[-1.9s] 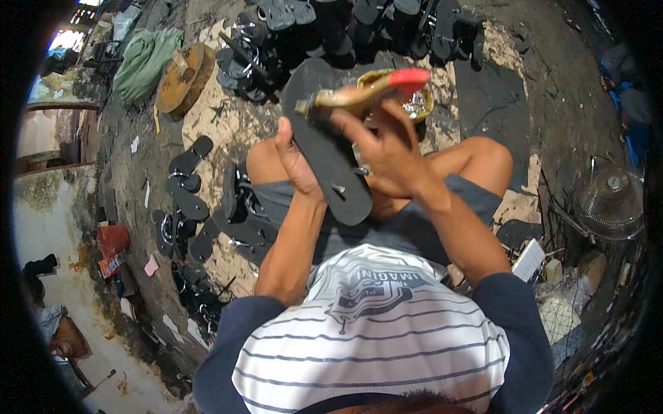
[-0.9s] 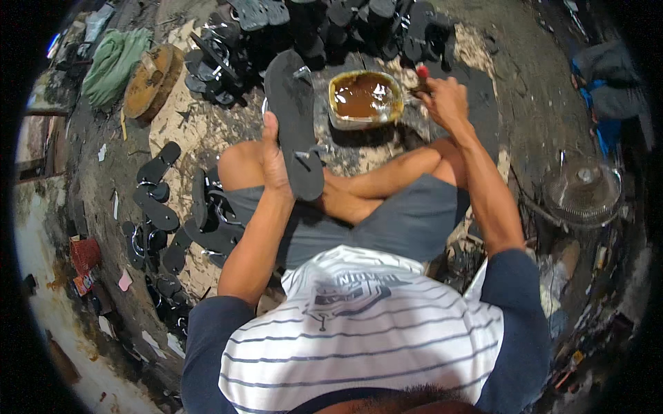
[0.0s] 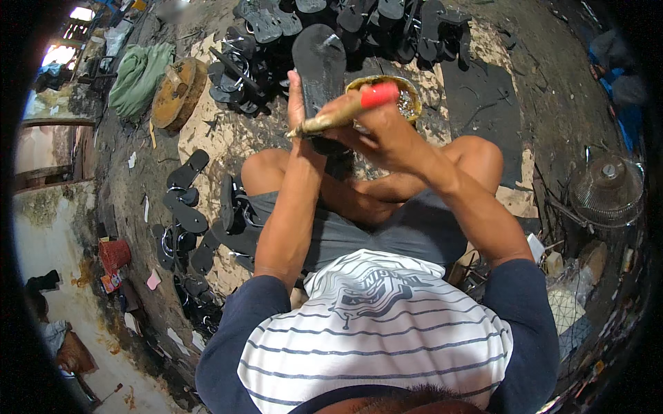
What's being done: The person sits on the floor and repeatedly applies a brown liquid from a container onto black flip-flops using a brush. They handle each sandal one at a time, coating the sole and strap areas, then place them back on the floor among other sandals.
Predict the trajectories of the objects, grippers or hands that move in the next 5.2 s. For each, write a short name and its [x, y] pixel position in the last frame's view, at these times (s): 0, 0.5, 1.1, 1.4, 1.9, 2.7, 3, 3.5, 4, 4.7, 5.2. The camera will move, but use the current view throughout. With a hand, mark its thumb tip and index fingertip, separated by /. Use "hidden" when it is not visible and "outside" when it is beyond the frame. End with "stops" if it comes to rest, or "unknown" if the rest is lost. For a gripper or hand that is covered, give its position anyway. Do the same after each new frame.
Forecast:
wooden brush with red tip: [340, 114] [563, 120] [479, 65] [443, 56] [395, 77] [327, 87] [336, 74] [328, 92] [387, 91] [365, 89] [334, 115]
black flip-flop: [320, 85] [449, 93] [462, 80] [468, 73] [478, 63] stops
black flip-flop: hidden hidden hidden [234, 208] [221, 179] [286, 163] [298, 165] [310, 159] [326, 224] [310, 97] [312, 95]
left hand: [294, 77]/[339, 62] [435, 57]/[458, 71] [204, 121]/[199, 119] [226, 183]/[216, 188] [212, 181]/[203, 161] [238, 140]/[266, 117] [244, 150]/[281, 118] [255, 135]/[289, 108] [289, 200]/[335, 191] [283, 86]/[313, 71] [292, 91]/[329, 77]
right hand: [339, 126]/[327, 103] [548, 113]/[538, 116] [474, 65]/[468, 66] [424, 61]/[428, 72] [390, 83]/[396, 76] [315, 98]/[321, 87] [314, 96]/[319, 73] [311, 127]/[312, 105] [386, 103]/[393, 94] [347, 103]/[350, 89] [326, 127]/[323, 107]

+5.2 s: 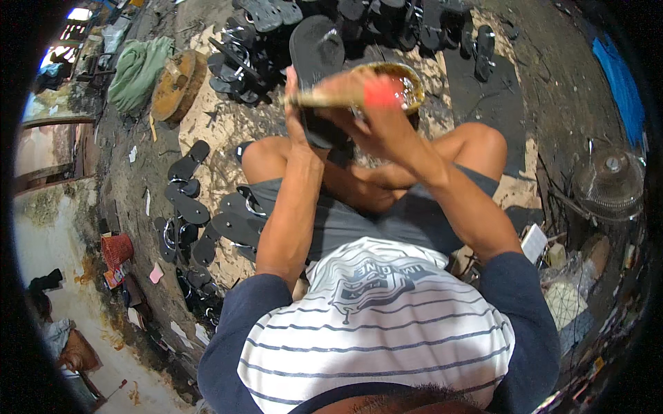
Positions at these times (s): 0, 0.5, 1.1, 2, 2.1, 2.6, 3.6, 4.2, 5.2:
wooden brush with red tip: [340, 98] [488, 88] [511, 69] [444, 61] [474, 32] [339, 46] [404, 61] [386, 64] [567, 108]
black flip-flop: [318, 78] [399, 103] [434, 81] [479, 56] stops
black flip-flop: hidden hidden hidden [253, 154] [237, 132] [294, 143] [335, 200] [329, 79] [462, 53]
left hand: [297, 75]/[335, 61] [387, 61]/[415, 70] [228, 89]/[231, 98] [276, 158]/[239, 137] [258, 141]/[242, 121] [248, 129]/[288, 99] [298, 191]/[342, 186] [289, 63]/[327, 45] [440, 32]/[454, 44]
right hand: [332, 110]/[329, 89] [470, 100]/[466, 86] [502, 67]/[494, 78] [449, 72]/[454, 65] [448, 46]/[454, 45] [306, 81]/[308, 64] [400, 72]/[402, 63] [363, 81]/[360, 66] [551, 101]/[540, 101]

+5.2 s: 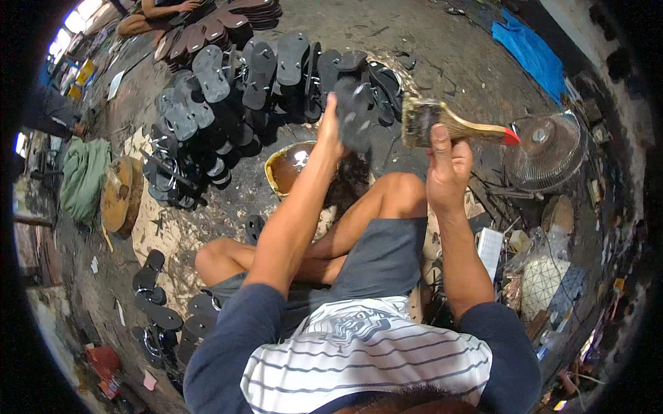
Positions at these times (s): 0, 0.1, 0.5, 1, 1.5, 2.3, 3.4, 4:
wooden brush with red tip: [454, 126] [453, 121] [380, 98] [318, 117] [323, 134] [262, 139] [271, 144] [340, 139]
black flip-flop: [353, 112] [356, 95] [357, 92] [359, 88] stops
black flip-flop: hidden hidden hidden [192, 317] [214, 277] [230, 251] [263, 240] [235, 232]
left hand: [331, 96]/[348, 101] [322, 83]/[335, 95] [166, 192]/[181, 195] [194, 314]/[182, 323] [218, 263]/[179, 258] [189, 245]/[221, 207] [216, 233]/[253, 207] [213, 239]/[248, 217]
right hand: [435, 129]/[427, 133] [433, 125]/[427, 130] [372, 102]/[371, 107] [301, 142]/[318, 136] [331, 151]/[333, 141] [233, 165]/[233, 154] [272, 167]/[278, 159] [337, 142]/[343, 131]

